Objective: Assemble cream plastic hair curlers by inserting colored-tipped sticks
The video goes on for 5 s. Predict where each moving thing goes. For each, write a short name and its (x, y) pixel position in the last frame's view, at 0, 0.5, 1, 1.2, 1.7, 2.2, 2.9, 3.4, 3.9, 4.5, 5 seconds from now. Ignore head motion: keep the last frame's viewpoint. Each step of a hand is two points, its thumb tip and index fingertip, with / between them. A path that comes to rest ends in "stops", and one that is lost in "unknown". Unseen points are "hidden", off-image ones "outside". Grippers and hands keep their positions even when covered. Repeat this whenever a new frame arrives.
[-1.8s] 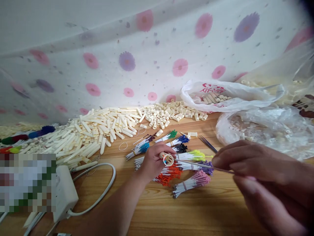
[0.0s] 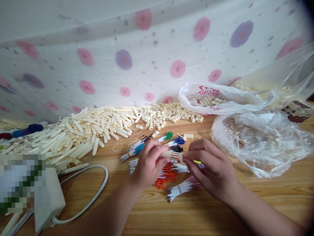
cream slotted plastic barrel: (172, 155) (171, 152) (172, 148) (179, 164) (187, 183) (172, 156) (161, 155) (166, 163) (168, 164) (174, 157) (172, 152)
purple-tipped stick: hidden hidden hidden hidden hidden hidden (174, 161) (211, 174) (190, 169) hidden hidden
left hand: (169, 159)/(170, 149) (167, 154)/(167, 146) (170, 155)/(168, 152) (174, 164)/(177, 166) (175, 170)/(191, 174) (180, 164)/(176, 168) (178, 165)/(175, 172) (174, 159)/(173, 160) (173, 159)/(173, 161) (169, 160)/(172, 149) (169, 156)/(169, 147)
right hand: (188, 158)/(184, 160) (183, 153)/(182, 157) (196, 148)/(193, 148) (204, 165)/(202, 169) (211, 159)/(211, 163) (182, 161)/(182, 166) (179, 161)/(176, 160) (220, 191)/(214, 187) (197, 178)/(187, 181) (189, 160)/(186, 162) (185, 157)/(179, 157)

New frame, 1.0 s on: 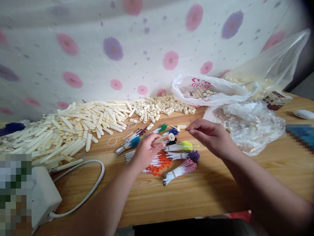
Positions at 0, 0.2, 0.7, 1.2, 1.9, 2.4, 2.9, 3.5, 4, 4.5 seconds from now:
cream slotted plastic barrel: (167, 138) (173, 153) (181, 170) (167, 146) (157, 145) (162, 152) (163, 154) (168, 146) (167, 142) (168, 146)
purple-tipped stick: hidden hidden hidden hidden (169, 150) (202, 156) (183, 153) hidden hidden hidden
left hand: (165, 145)/(163, 142) (169, 154)/(172, 155) (170, 159)/(184, 161) (175, 153)/(171, 156) (172, 153)/(170, 160) (168, 149)/(168, 149) (168, 149)/(168, 151) (164, 149)/(166, 139) (164, 145)/(164, 138) (168, 149)/(166, 152)
right hand: (189, 137)/(186, 137) (196, 152)/(195, 156) (202, 147)/(202, 150) (176, 149)/(176, 154) (173, 149)/(171, 149) (209, 169)/(204, 166) (189, 160)/(181, 163) (183, 147)/(180, 149) (179, 144)/(174, 145) (189, 142)/(188, 146)

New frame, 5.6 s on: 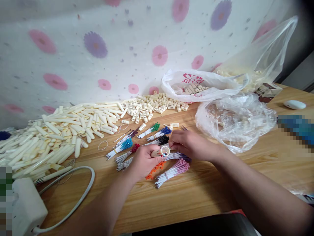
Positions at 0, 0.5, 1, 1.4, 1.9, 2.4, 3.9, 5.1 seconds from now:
cream slotted plastic barrel: (162, 152) (149, 148) (148, 153) (150, 155) (153, 151) (156, 149) (147, 141) (152, 149)
yellow-tipped stick: hidden (160, 146) (162, 152) (165, 162) (163, 153) hidden hidden hidden
left hand: (164, 155)/(162, 157) (158, 151)/(159, 150) (155, 147)/(156, 145) (157, 148)/(159, 147) (157, 156)/(156, 140) (154, 152)/(155, 142) (152, 143)/(153, 145) (143, 146)/(152, 145)
right hand: (174, 146)/(173, 150) (167, 144)/(165, 143) unknown

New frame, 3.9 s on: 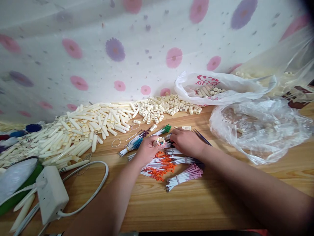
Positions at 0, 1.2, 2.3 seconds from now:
cream slotted plastic barrel: (158, 142) (163, 150) (162, 146)
left hand: (164, 144)/(165, 146) (154, 146)/(163, 145) (157, 145)/(164, 143)
right hand: (174, 141)/(174, 142) (172, 138)/(172, 137) (183, 133)/(184, 135)

